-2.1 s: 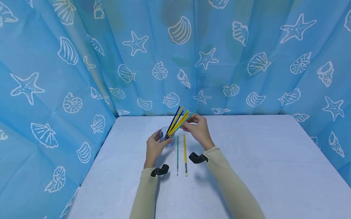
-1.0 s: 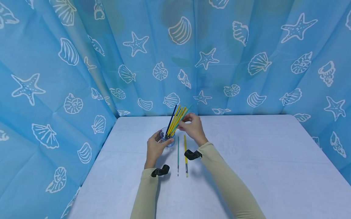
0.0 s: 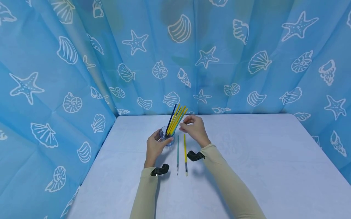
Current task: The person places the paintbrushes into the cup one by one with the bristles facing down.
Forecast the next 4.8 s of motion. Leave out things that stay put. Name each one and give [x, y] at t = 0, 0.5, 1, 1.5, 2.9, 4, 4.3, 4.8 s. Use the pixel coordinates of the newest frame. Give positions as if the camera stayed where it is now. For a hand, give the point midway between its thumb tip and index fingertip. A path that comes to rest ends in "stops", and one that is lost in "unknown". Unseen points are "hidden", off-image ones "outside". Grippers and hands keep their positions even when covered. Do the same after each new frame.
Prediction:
yellow paintbrush: [185, 155] [185, 155] [185, 155] [185, 155] [189, 156] [198, 146] [199, 142] [200, 134]
right hand: [184, 122] [191, 128] [194, 137] [191, 141] [190, 152] [199, 143] [202, 138] [201, 133]

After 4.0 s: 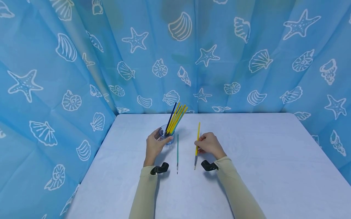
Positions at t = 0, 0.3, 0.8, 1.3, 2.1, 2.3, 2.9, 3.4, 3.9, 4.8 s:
yellow paintbrush: [197, 145] [199, 141] [200, 133] [199, 127] [190, 118] [187, 116] [179, 118] [177, 121] [176, 125] [177, 127]
right hand: [199, 142] [201, 137] [201, 132] [199, 126] [190, 118] [187, 117] [180, 119] [178, 122] [177, 124] [188, 125]

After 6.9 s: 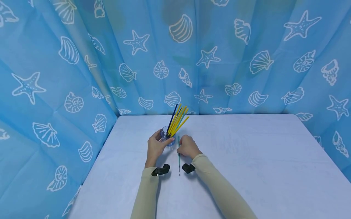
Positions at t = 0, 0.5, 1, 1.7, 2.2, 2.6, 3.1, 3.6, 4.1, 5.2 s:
thin teal paintbrush: [179, 156] [186, 156] [191, 155] [195, 144] [196, 135] [196, 132] [195, 127] [189, 124] [184, 123] [179, 126]
right hand: [181, 147] [184, 147] [190, 146] [198, 135] [201, 130] [201, 128] [199, 125] [193, 122] [188, 120] [181, 124]

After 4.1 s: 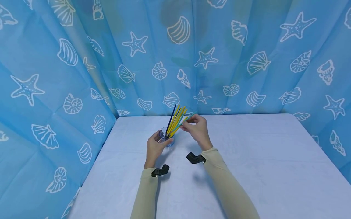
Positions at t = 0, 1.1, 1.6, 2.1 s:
thin teal paintbrush: [183, 123] [178, 126] [177, 128] [178, 131]
right hand: [186, 120] [180, 125] [179, 127] [181, 129]

